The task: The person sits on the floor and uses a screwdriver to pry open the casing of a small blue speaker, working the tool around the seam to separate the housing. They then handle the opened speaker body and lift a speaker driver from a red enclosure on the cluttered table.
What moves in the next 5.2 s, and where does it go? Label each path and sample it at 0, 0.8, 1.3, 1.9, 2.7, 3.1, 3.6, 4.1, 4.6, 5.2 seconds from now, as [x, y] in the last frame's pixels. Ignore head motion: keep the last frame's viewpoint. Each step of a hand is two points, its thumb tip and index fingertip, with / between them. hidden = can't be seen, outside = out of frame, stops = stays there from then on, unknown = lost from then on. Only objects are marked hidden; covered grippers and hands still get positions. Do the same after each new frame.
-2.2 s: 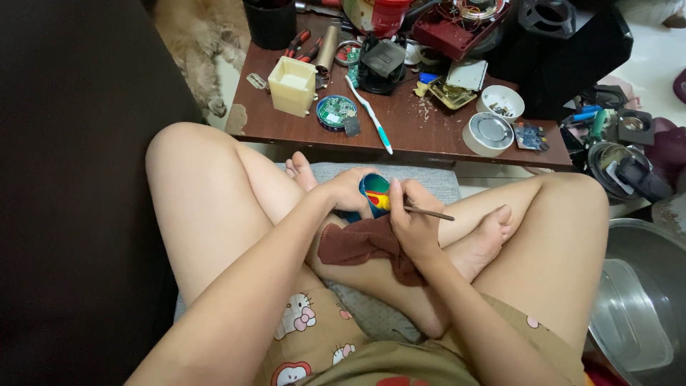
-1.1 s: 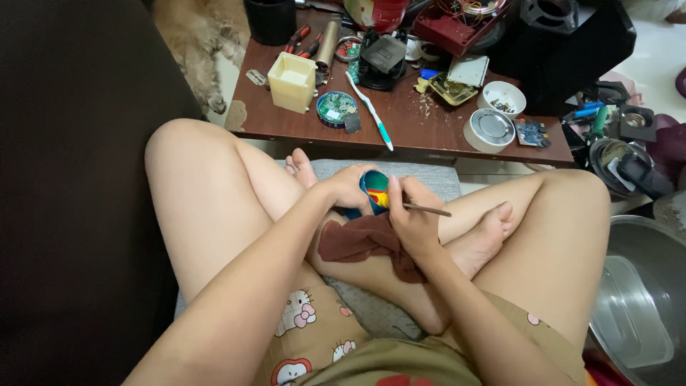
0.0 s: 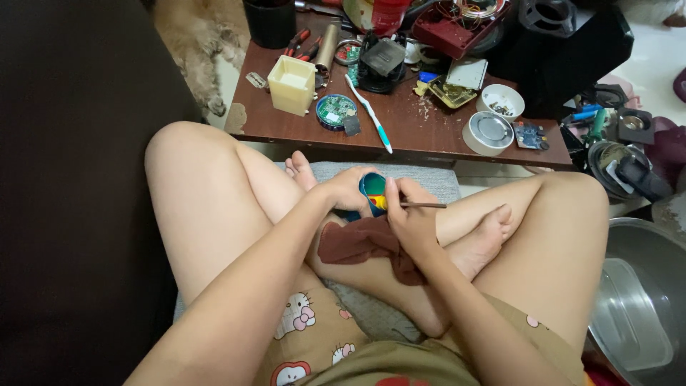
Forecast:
blue cylindrical speaker housing: [367, 196] [368, 196] [368, 195] [368, 195] [368, 197] [369, 196] [368, 194] [372, 196] [366, 170] [356, 153]
yellow and red screwdriver: [399, 204] [400, 206] [399, 205] [399, 206] [399, 206] [402, 206] [396, 204] [417, 190] [449, 157] [435, 115]
left hand: [369, 221]/[382, 181] [369, 220]/[382, 180] [370, 221]/[383, 179] [370, 221]/[384, 180] [369, 221]/[383, 181] [371, 221]/[384, 180] [370, 219]/[383, 178] [376, 216]/[378, 173] [377, 165]/[345, 151] [331, 123]/[365, 139]
right hand: [388, 181]/[394, 193] [393, 182]/[396, 193] [390, 182]/[397, 194] [391, 182]/[399, 197] [389, 183]/[396, 196] [393, 182]/[398, 196] [382, 185]/[391, 194] [416, 169]/[406, 182] [466, 142]/[449, 150] [451, 110]/[433, 109]

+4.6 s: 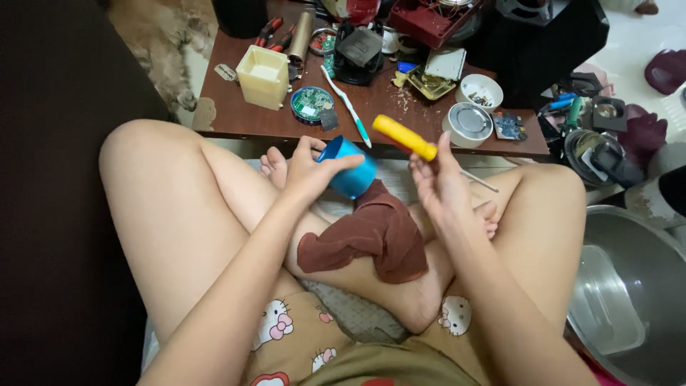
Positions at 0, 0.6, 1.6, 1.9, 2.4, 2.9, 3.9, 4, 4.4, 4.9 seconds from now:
blue cylindrical speaker housing: [347, 167] [336, 150] [346, 160] [344, 157] [350, 168] [399, 174] [335, 170] [338, 175] [343, 180] [344, 175]
yellow and red screwdriver: [431, 152] [417, 109] stops
left hand: [359, 162]/[326, 148] [310, 119]/[345, 135] [319, 133]/[355, 153] [316, 132]/[349, 143] [316, 138]/[359, 149] [334, 161]/[370, 158] [292, 139]/[322, 151] [297, 142]/[343, 155] [313, 145]/[341, 171] [307, 146]/[323, 157]
right hand: [448, 137]/[431, 145] [434, 103]/[415, 102] [326, 176]/[340, 144] [323, 173]/[360, 134] [350, 175]/[371, 144] [401, 162]/[365, 173] [402, 165]/[334, 206] [397, 164]/[332, 202] [380, 171]/[334, 193] [368, 180]/[333, 200]

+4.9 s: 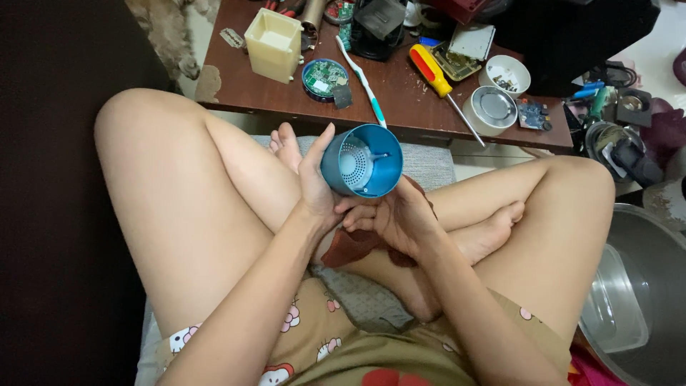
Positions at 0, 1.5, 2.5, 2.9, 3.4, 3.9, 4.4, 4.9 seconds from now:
blue cylindrical speaker housing: [361, 161] [387, 184] [394, 184] [375, 167] [369, 164] [441, 124] [430, 103] [415, 93]
left hand: [322, 127]/[339, 140] [371, 151]/[375, 151] [387, 156]/[389, 166] [348, 135]/[366, 143] [333, 141]/[358, 144] [408, 103]/[429, 116] [419, 66]/[404, 92] [401, 72]/[400, 71]
right hand: [386, 167]/[347, 187] [393, 184]/[387, 175] [395, 179]/[395, 179] [392, 173]/[387, 171] [382, 199]/[393, 157] [444, 149]/[468, 118] [426, 124]/[453, 90] [420, 120]/[441, 88]

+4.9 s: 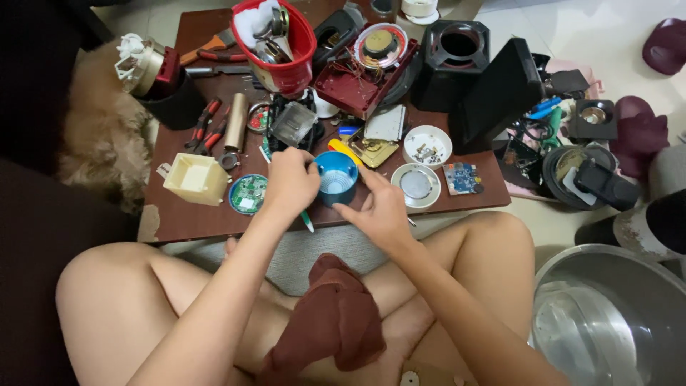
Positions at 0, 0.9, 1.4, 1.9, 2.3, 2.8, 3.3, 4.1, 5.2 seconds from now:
dark red enclosure with speaker driver and wires: [366, 66] [372, 64] [349, 44] [283, 90] [189, 120] [174, 137] [180, 130] [198, 124] [203, 123]
left hand: [313, 164]/[315, 159] [386, 99]/[324, 53] [364, 78]/[309, 57] [303, 126]/[231, 103] [214, 161]/[137, 151] [196, 169]/[120, 162] [202, 168]/[118, 151] [215, 164]/[136, 142] [221, 159]/[147, 140]
right hand: [338, 209]/[356, 168] [475, 184]/[477, 179] [464, 181]/[464, 178] [410, 124]/[413, 117] [361, 144]/[363, 139] [316, 131]/[327, 117] [319, 108]/[329, 105] [316, 71]/[318, 73] [300, 65]/[304, 68]

